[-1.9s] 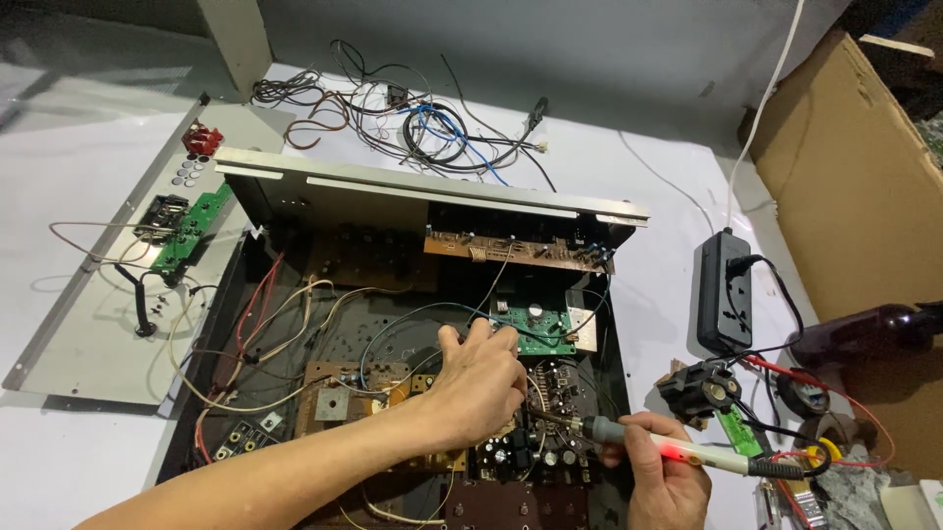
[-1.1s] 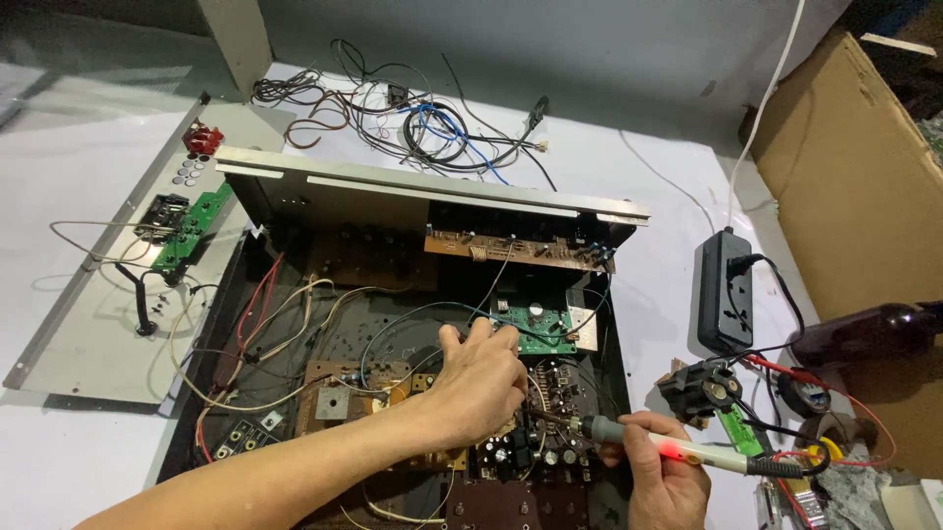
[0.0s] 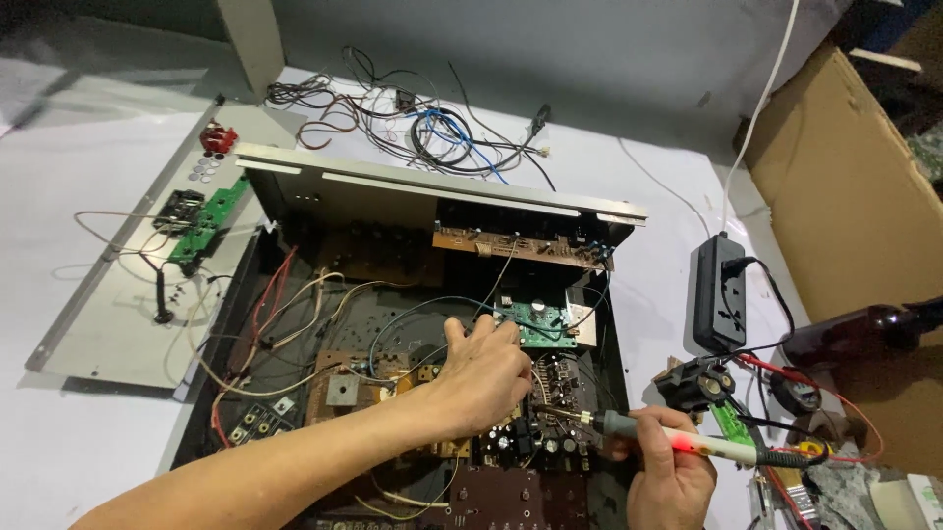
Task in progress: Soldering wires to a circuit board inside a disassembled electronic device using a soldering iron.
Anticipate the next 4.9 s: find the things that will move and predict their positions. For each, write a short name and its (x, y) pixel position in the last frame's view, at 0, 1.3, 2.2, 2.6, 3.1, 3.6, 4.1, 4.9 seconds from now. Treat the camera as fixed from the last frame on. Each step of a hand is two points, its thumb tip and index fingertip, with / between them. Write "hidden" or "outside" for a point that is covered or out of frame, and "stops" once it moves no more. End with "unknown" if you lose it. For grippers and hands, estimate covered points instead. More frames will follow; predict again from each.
white soldering iron with red light: (678, 439) (698, 437) (695, 432) (691, 431) (688, 432) (687, 429) (689, 429) (694, 426)
left hand: (521, 381)/(513, 399) (345, 412)/(351, 404) (355, 397)/(354, 395) (374, 394)/(365, 377) (351, 407)/(369, 383) (267, 375)/(299, 385) (276, 381)/(312, 385) (283, 423)/(298, 419)
right hand: (648, 413)/(639, 419) (665, 409)/(652, 419) (664, 405)/(650, 411) (660, 406)/(647, 413) (660, 406)/(645, 410) (654, 398)/(643, 409) stops

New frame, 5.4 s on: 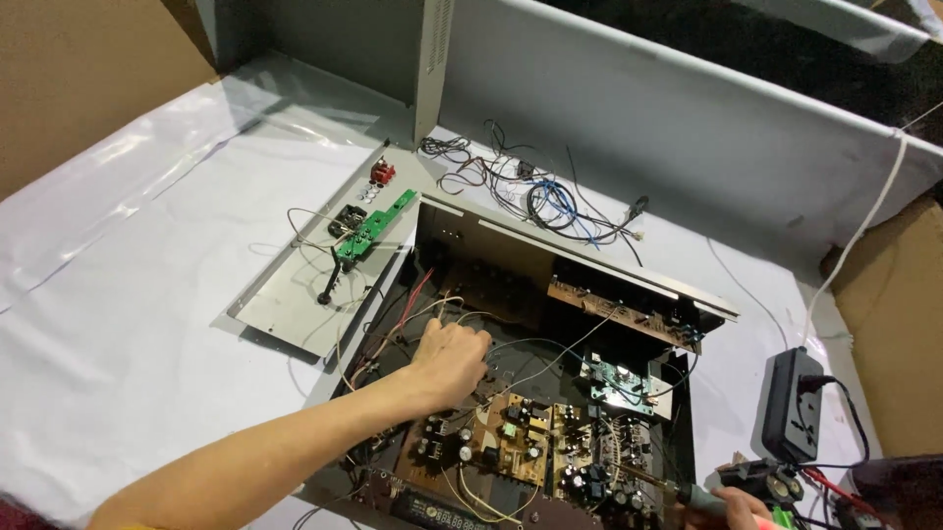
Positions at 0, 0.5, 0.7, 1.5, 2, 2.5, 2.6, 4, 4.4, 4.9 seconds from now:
white soldering iron with red light: (758, 520) (756, 522) (761, 524) (660, 479) (658, 475) (644, 446) (631, 432) (623, 445) stops
left hand: (482, 361)/(474, 361) (481, 358)/(494, 349) (476, 362)/(487, 364) (455, 380)/(475, 379) (467, 377)/(468, 373) (472, 379)/(471, 378) (442, 353)/(463, 354) (462, 416)/(465, 421) (457, 425)/(465, 429) (448, 423)/(468, 424)

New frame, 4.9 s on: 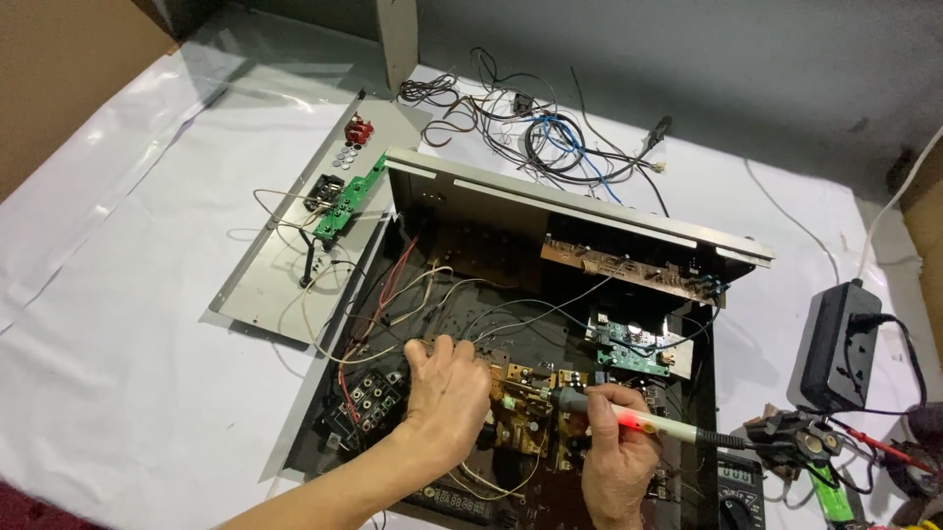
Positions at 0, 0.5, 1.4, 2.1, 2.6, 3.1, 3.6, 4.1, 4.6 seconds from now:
thin yellow wire: (501, 490) (501, 490) (501, 490) (502, 495) (499, 472) (490, 453) (487, 481) (499, 485) (504, 485)
left hand: (446, 401)/(467, 400) (460, 399)/(472, 398) (460, 380)/(442, 409) (471, 473)/(450, 476) (456, 427)/(463, 429) (456, 383)/(463, 404) (458, 402)/(448, 432) (470, 418)/(459, 436) (467, 423)/(449, 445)

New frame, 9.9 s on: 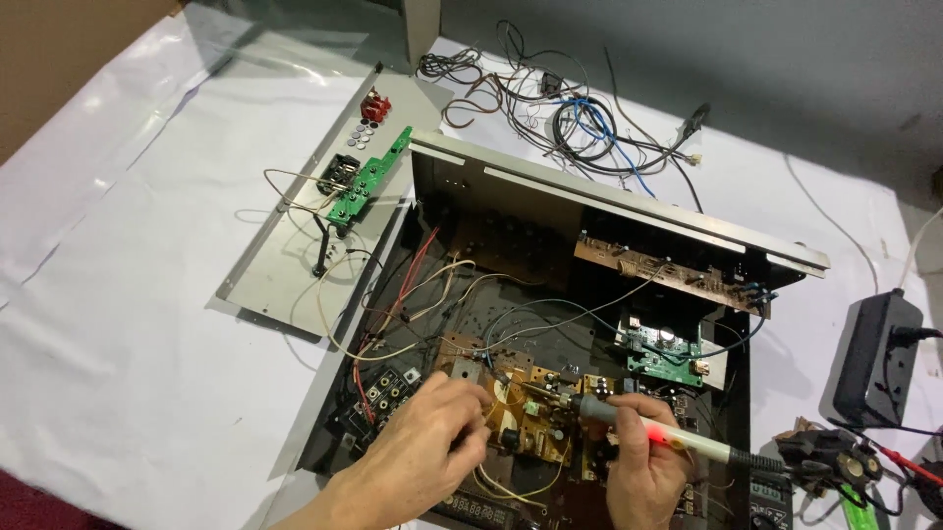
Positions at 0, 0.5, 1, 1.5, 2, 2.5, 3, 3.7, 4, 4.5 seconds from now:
left hand: (484, 425)/(474, 445) (480, 416)/(488, 402) (471, 411)/(482, 402) stops

